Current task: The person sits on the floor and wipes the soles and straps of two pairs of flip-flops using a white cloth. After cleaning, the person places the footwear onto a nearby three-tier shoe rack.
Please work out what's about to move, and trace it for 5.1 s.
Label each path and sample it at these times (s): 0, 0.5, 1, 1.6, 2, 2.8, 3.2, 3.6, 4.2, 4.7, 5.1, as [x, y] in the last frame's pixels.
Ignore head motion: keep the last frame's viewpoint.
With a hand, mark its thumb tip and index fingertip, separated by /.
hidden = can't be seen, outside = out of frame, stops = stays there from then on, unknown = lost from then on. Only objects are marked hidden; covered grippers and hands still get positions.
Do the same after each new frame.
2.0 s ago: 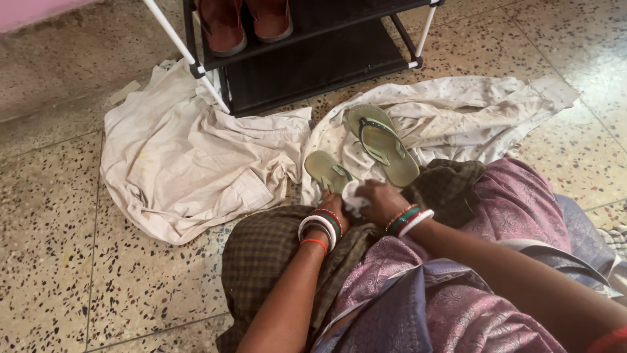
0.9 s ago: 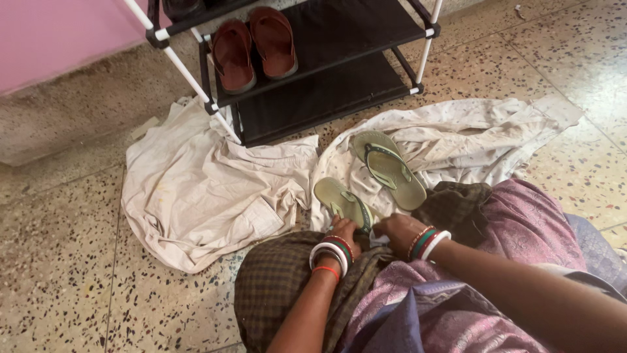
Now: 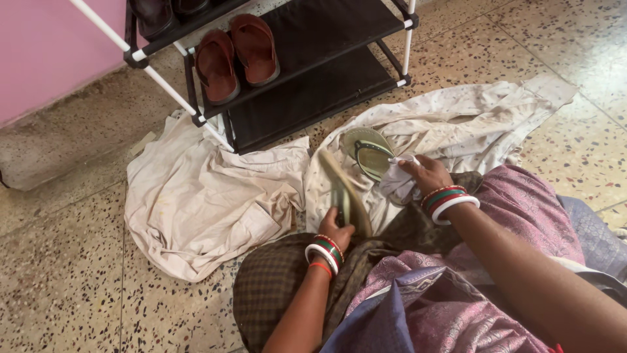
olive green flip-flop: [348, 194] [335, 184] [344, 194] [339, 184] [342, 192] [342, 186] [331, 198] [331, 198] [363, 170] [352, 169] [342, 181]
small white wiping cloth: [398, 178] [343, 213] [340, 186] [346, 195] [360, 231] [352, 232] [377, 203] [404, 176] [374, 180] [367, 202] [374, 207]
left hand: [351, 223]/[335, 204] [351, 225]/[344, 207] [358, 233]/[353, 214] [355, 233]/[351, 214] [357, 232]/[350, 214] [347, 228]/[348, 208] [340, 234]/[341, 225] [344, 210]/[338, 207] [362, 193]/[367, 188] [340, 180]/[342, 155] [329, 188]/[330, 171]
right hand: [402, 163]/[405, 163] [348, 228]/[340, 204] [330, 185]/[332, 175] [343, 205]/[342, 194] [361, 235]/[354, 224] [357, 237]/[344, 224] [373, 209]/[370, 199] [404, 175]/[407, 161] [371, 192]/[368, 176] [364, 214]/[360, 199] [370, 211]/[365, 200]

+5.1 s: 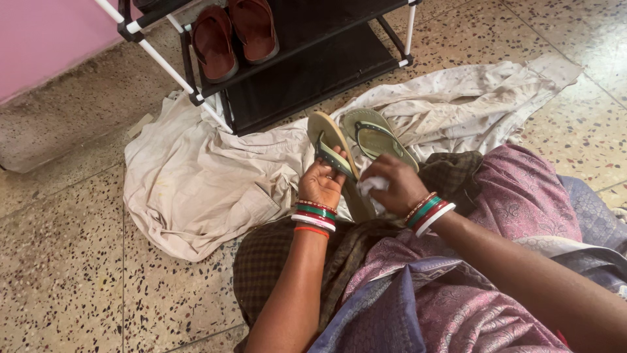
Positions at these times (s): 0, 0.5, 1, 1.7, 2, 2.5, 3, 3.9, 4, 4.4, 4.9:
olive green flip-flop: [340, 161] [329, 163] [322, 162] [332, 173] [328, 163] [340, 167] [340, 167] [307, 194] [308, 195] [310, 198] [344, 202]
small white wiping cloth: [372, 186] [360, 201] [368, 193] [357, 212] [349, 180] [349, 204] [347, 198] [358, 219] [357, 219] [365, 201] [402, 159]
left hand: [327, 168]/[328, 151] [317, 171]/[318, 155] [306, 170]/[309, 159] [322, 184]/[324, 175] [321, 180]/[327, 174] [315, 172]/[331, 168] [319, 174]/[334, 170] [309, 196]/[293, 182] [312, 205]/[301, 188] [315, 205]/[300, 197] [344, 214]/[333, 204]
right hand: [369, 190]/[364, 179] [362, 209]/[353, 197] [366, 198]/[357, 188] [356, 221]/[347, 208] [354, 202]/[341, 188] [355, 215]/[341, 202] [354, 212]/[339, 197] [365, 224]/[351, 217] [365, 224]/[352, 216] [363, 204]/[355, 194] [405, 158]/[407, 141]

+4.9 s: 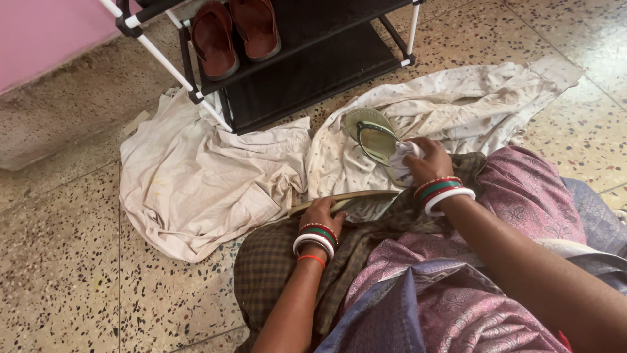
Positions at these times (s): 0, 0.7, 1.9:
small white wiping cloth: [404, 159] [352, 194] [417, 146]
right hand: [406, 158]/[408, 141] [361, 212]/[347, 198] [414, 144]/[412, 133]

